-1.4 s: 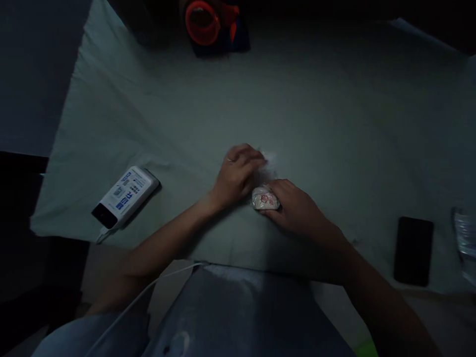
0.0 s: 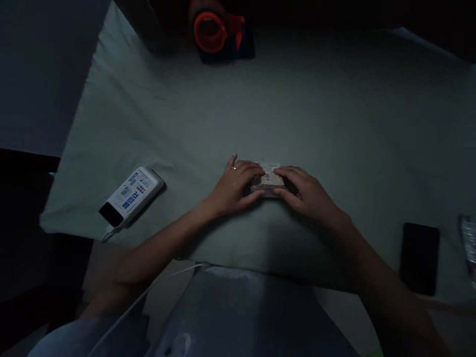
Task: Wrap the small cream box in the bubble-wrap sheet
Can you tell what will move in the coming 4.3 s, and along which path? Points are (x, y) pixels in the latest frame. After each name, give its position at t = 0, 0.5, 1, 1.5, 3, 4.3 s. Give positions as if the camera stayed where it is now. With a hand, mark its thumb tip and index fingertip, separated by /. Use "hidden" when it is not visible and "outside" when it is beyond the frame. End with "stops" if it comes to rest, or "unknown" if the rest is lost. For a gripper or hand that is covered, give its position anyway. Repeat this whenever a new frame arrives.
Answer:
small cream box: (269, 181) (267, 186) (268, 195) (265, 208) (260, 199) (266, 206)
bubble-wrap sheet: (269, 178) (267, 185) (268, 194) (264, 207) (260, 199) (271, 195)
left hand: (262, 193)/(264, 175) (264, 189)/(263, 175) (264, 207)/(260, 185) (253, 217)/(269, 183) (252, 227)/(258, 184) (264, 220)/(267, 181)
right hand: (274, 190)/(269, 172) (271, 186)/(269, 174) (269, 205)/(273, 184) (271, 199)/(271, 203) (293, 207)/(290, 191) (288, 169)/(284, 166)

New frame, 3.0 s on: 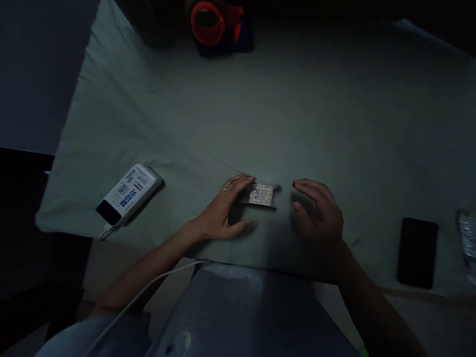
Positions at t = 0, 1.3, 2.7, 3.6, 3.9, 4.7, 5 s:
small cream box: (261, 195) (267, 203) (268, 218) (266, 220) (266, 220) (328, 210) (339, 201)
bubble-wrap sheet: (261, 195) (271, 191) (267, 193) (265, 198) (265, 199) (266, 186) (262, 185)
left hand: (252, 223)/(259, 180) (265, 217)/(267, 177) (249, 216)/(267, 206) (243, 232)/(249, 220) (250, 259)/(260, 252) (260, 250)/(272, 230) (266, 262)/(281, 235)
right hand: (294, 203)/(291, 187) (289, 164)/(284, 162) (288, 206)/(289, 190) (289, 236)/(280, 209) (276, 232)/(271, 207) (323, 218)/(337, 198) (329, 213)/(347, 192)

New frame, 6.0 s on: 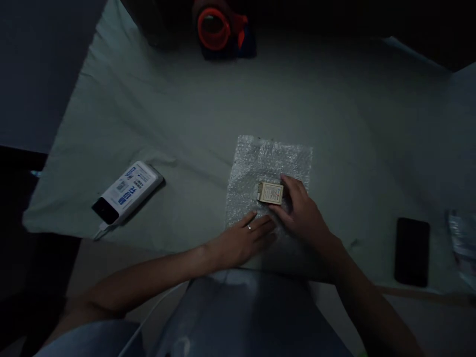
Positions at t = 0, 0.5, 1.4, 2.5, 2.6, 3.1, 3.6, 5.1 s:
small cream box: (271, 193) (272, 194) (270, 203) stops
bubble-wrap sheet: (269, 188) (266, 184) (267, 185) (270, 179) (271, 178) (268, 179) (271, 178) (284, 176)
left hand: (262, 245)/(275, 238) (262, 223)/(259, 221) (263, 245)/(277, 238) (263, 197)/(260, 198) (263, 197)/(260, 197) (244, 206)/(240, 203) (239, 196)/(236, 178) (265, 215)/(272, 213)
right hand: (275, 205)/(279, 180) (288, 226)/(285, 227) (273, 213)/(274, 192) (286, 201)/(284, 203) (286, 205)/(282, 201) (273, 214)/(264, 208) (271, 213)/(265, 209) (275, 214)/(267, 205)

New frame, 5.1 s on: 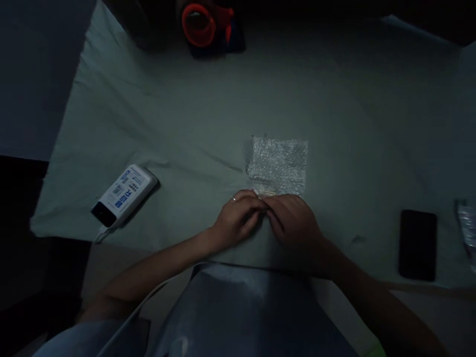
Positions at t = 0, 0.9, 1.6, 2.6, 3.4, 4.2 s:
bubble-wrap sheet: (277, 172) (277, 171) (276, 173) (279, 175) (279, 177) (267, 173)
left hand: (259, 212)/(266, 210) (261, 210)/(260, 206) (258, 214)/(263, 209) (263, 215)/(276, 208) (263, 215)/(271, 212) (262, 215)/(267, 212)
right hand: (269, 210)/(261, 202) (269, 211)/(259, 201) (273, 211)/(261, 205) (300, 205)/(300, 211) (289, 204)/(293, 200) (278, 206)/(269, 195)

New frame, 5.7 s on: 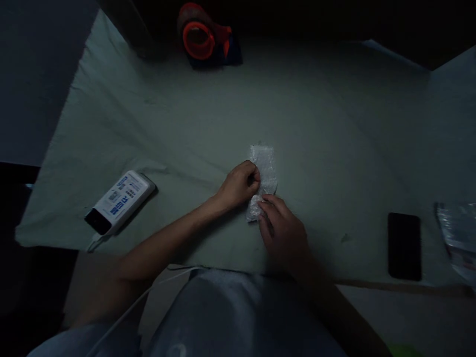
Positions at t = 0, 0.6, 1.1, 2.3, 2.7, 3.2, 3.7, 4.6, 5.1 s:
small cream box: (259, 209) (259, 211) (260, 197) (263, 173) (263, 175) (262, 184) (266, 202) (256, 205) (256, 202)
bubble-wrap sheet: (262, 183) (262, 184) (261, 175) (260, 168) (258, 169) (259, 182) (264, 202) (255, 204) (254, 201)
left hand: (254, 180)/(258, 180) (252, 190)/(265, 187) (247, 180)/(260, 175) (261, 188)/(262, 163) (248, 153)/(245, 147) (259, 166)/(258, 160) (272, 218)/(276, 190) (244, 223)/(244, 182) (252, 213)/(250, 178)
right hand: (262, 217)/(256, 203) (269, 219)/(258, 204) (267, 194)/(258, 184) (265, 170)/(261, 160) (266, 183)/(263, 165) (269, 190)/(262, 174) (269, 213)/(281, 179) (275, 211)/(276, 196) (267, 199)/(257, 198)

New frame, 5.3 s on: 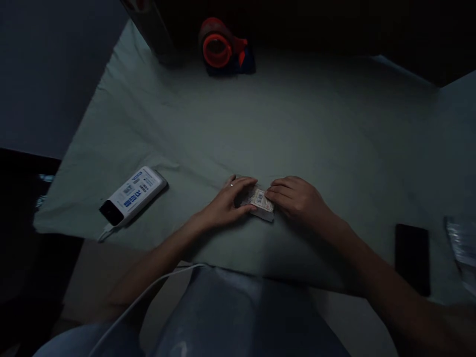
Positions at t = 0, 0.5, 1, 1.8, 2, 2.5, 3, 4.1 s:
small cream box: (262, 201) (263, 205) (262, 213) (262, 210) (263, 209) (263, 206) (263, 206) (322, 212)
bubble-wrap sheet: (260, 201) (260, 203) (266, 193) (268, 185) (266, 185) (267, 190) (266, 187) (262, 193)
left hand: (256, 210)/(258, 183) (257, 215)/(258, 192) (261, 223)/(267, 210) (260, 224)/(269, 218) (259, 222)/(265, 210) (232, 203)/(238, 181) (240, 210)/(248, 199) (261, 251)/(274, 248)
right hand: (273, 196)/(265, 197) (269, 189)/(265, 190) (277, 160)/(273, 162) (286, 156)/(281, 145) (285, 163)/(289, 145) (297, 189)/(304, 167) (284, 216)/(280, 209) (321, 220)/(327, 201)

